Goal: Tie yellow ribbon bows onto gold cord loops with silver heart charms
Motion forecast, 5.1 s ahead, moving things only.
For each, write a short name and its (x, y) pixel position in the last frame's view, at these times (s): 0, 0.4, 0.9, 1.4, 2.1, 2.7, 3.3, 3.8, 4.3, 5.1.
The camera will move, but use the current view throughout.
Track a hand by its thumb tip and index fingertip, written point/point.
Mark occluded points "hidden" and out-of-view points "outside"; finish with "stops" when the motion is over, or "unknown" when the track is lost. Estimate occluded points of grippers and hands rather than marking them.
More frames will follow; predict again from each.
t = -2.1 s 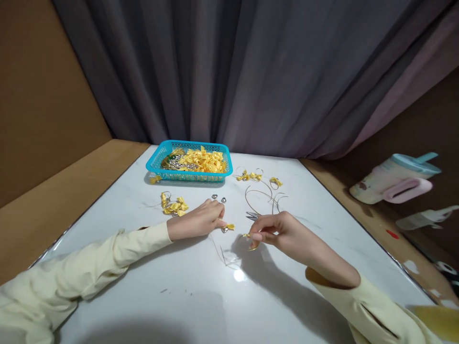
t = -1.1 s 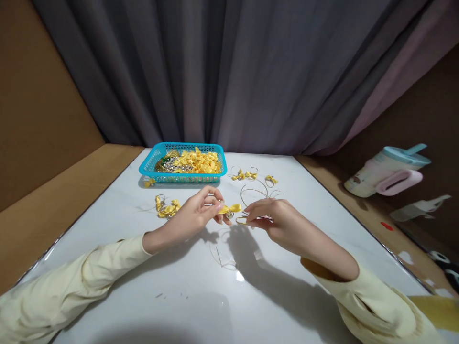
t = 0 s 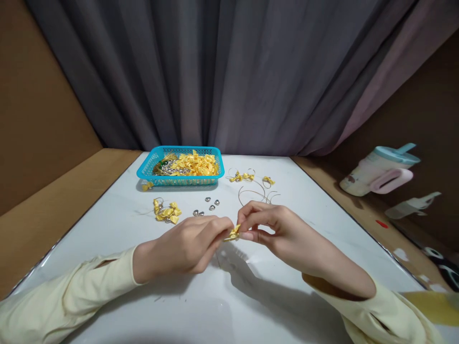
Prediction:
yellow ribbon bow with heart charm: (233, 232) (231, 219) (231, 228) (220, 233) (218, 236) (224, 227) (231, 229) (226, 210) (231, 210) (234, 214)
gold loop: (232, 238) (238, 227) (235, 230) (223, 237) (226, 244) (229, 237) (231, 234) (228, 221) (233, 221) (236, 224)
needle with thin gold thread: (219, 262) (217, 255) (207, 251) (209, 253) (211, 255) hidden hidden (221, 240) (238, 243) (238, 244)
left hand: (222, 236)/(234, 236) (224, 206)/(229, 218) (229, 227)/(210, 242) (225, 216)/(219, 231) (225, 212)/(220, 228) (227, 220)/(223, 223) (235, 225)/(225, 243) (207, 269)/(224, 270) (223, 211)/(216, 211) (226, 212)/(224, 225)
right hand: (243, 233)/(241, 244) (244, 221)/(246, 232) (242, 230)/(243, 233) (235, 234)/(228, 242) (229, 235)/(228, 241) (235, 227)/(232, 236) (235, 225)/(230, 234) (234, 212)/(232, 221) (237, 213)/(235, 222) (241, 216)/(237, 226)

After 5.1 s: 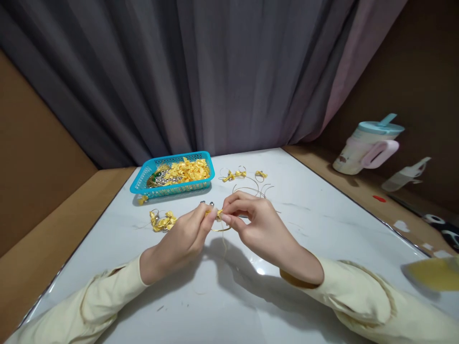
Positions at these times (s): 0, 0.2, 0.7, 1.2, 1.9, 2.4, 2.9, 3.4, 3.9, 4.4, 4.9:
left hand: (211, 213)/(211, 226) (211, 215)/(212, 228) (212, 218)/(217, 227) (210, 218)/(217, 223) (215, 221)/(218, 227) (208, 219)/(216, 226) (208, 223)/(220, 225) (210, 223)/(219, 221) (210, 217)/(217, 221) (211, 223)/(221, 225) (209, 219)/(215, 228)
right hand: (225, 215)/(220, 226) (225, 216)/(223, 228) (229, 216)/(226, 226) (222, 214)/(220, 222) (229, 214)/(225, 224) (226, 214)/(223, 225) (228, 215)/(224, 227) (229, 217)/(224, 229) (226, 213)/(220, 215) stops

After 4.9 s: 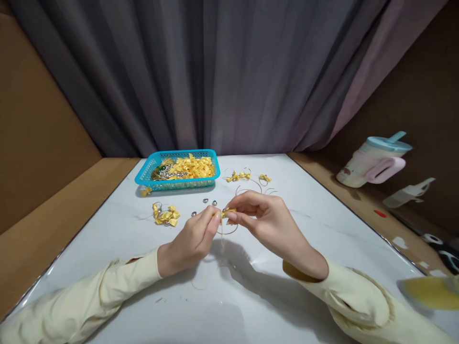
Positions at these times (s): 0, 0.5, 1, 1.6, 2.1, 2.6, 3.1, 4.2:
yellow ribbon bow with heart charm: (224, 213) (223, 213) (223, 199) (225, 206) (229, 210) (231, 220) (234, 227) (237, 239)
gold loop: (228, 225) (226, 222) (223, 213) (223, 220) (226, 219) (227, 232) (229, 240) (233, 252)
needle with thin gold thread: (222, 237) (222, 237) (209, 244) (212, 243) (220, 229) (237, 205) (247, 207) (268, 204)
left hand: (216, 216)/(222, 225) (216, 216)/(221, 224) (212, 205)/(217, 213) (216, 214)/(218, 224) (218, 215)/(219, 227) (221, 222)/(220, 236) (221, 230)/(222, 246) (224, 243)/(223, 260)
right hand: (226, 214)/(227, 212) (228, 210)/(225, 210) (224, 210)/(221, 208) (218, 225)/(217, 224) (224, 215)/(225, 213) (235, 193)/(233, 199) (257, 174)/(253, 173) (279, 168)/(276, 163)

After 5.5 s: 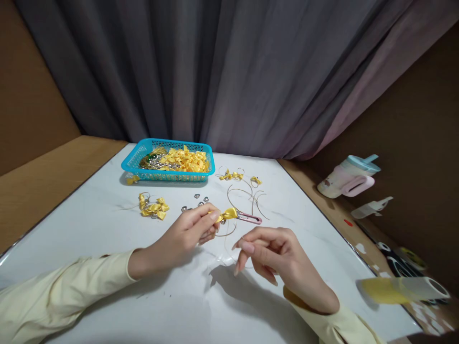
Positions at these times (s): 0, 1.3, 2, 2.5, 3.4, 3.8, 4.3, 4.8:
yellow ribbon bow with heart charm: (227, 215) (229, 224) (230, 224) (231, 225) (232, 225) (232, 227) (234, 230) (235, 236)
gold loop: (226, 226) (228, 237) (228, 238) (228, 240) (228, 241) (229, 242) (230, 242) (228, 246)
needle with thin gold thread: (229, 244) (233, 242) (233, 244) (234, 239) (231, 243) (241, 239) (242, 240) (241, 245)
left hand: (220, 211)/(216, 230) (222, 220)/(218, 240) (222, 222)/(217, 241) (222, 224)/(217, 242) (223, 222)/(219, 242) (224, 224)/(218, 246) (228, 224)/(220, 248) (226, 234)/(219, 252)
right hand: (242, 243)/(237, 255) (239, 246)/(239, 264) (239, 247)/(237, 263) (237, 243)/(235, 261) (239, 244)/(236, 261) (241, 243)/(235, 258) (243, 242)/(237, 256) (245, 247)/(242, 265)

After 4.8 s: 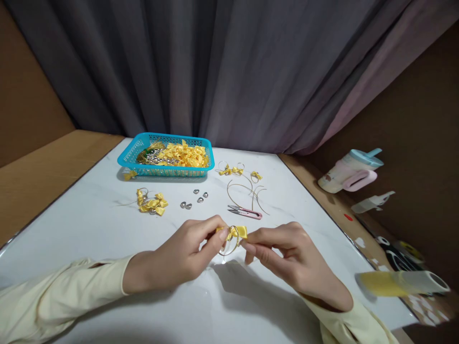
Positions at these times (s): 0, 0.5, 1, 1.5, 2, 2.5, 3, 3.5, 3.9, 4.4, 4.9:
yellow ribbon bow with heart charm: (236, 232) (238, 236) (236, 238) (234, 237) (232, 238) (232, 235) (233, 236) (234, 236) (235, 236) (236, 243) (234, 243)
gold loop: (228, 243) (228, 247) (227, 247) (227, 242) (226, 241) (227, 242) (230, 248) (230, 247) (229, 249) (231, 255) (229, 256)
needle with thin gold thread: (242, 242) (244, 247) (242, 247) (240, 247) (236, 248) (235, 244) (240, 242) (242, 243) (243, 244) (243, 251) (234, 252)
left hand: (226, 231)/(220, 249) (226, 237)/(218, 253) (228, 234)/(216, 252) (229, 232)/(213, 251) (228, 232)/(213, 248) (228, 228)/(213, 247) (226, 233)/(215, 250) (229, 228)/(215, 249) (228, 231)/(216, 250) (226, 240)/(213, 256) (224, 242)/(213, 255)
right hand: (246, 244)/(243, 262) (253, 247)/(256, 273) (251, 248)/(254, 274) (252, 248)/(257, 275) (246, 245)/(250, 272) (239, 245)/(245, 268) (256, 240)/(235, 247) (252, 243)/(237, 246) (246, 247)/(236, 255) (252, 253)/(245, 272) (245, 257)/(249, 287)

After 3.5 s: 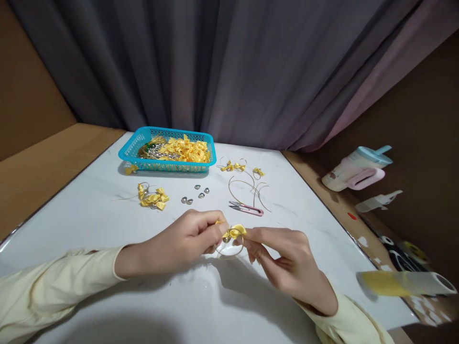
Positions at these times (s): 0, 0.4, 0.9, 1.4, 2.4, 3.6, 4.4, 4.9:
yellow ribbon bow with heart charm: (235, 232) (235, 233) (236, 240) (234, 240) (232, 229) (236, 242) (231, 240) (229, 243)
gold loop: (230, 244) (230, 245) (231, 251) (229, 252) (230, 247) (234, 257) (230, 251) (227, 254)
needle with thin gold thread: (242, 240) (243, 240) (243, 247) (234, 248) (238, 239) (267, 226) (290, 223) (293, 225)
left hand: (229, 224)/(215, 244) (228, 227)/(216, 246) (227, 236)/(213, 252) (224, 238)/(212, 251) (223, 228)/(214, 244) (227, 244)/(216, 262) (221, 244)/(212, 256) (221, 247)/(214, 260)
right hand: (252, 240)/(238, 243) (246, 243)/(236, 251) (252, 250)/(245, 269) (245, 254)/(249, 284) (247, 238)/(238, 240) (291, 210)/(298, 226) (375, 118)/(374, 152) unknown

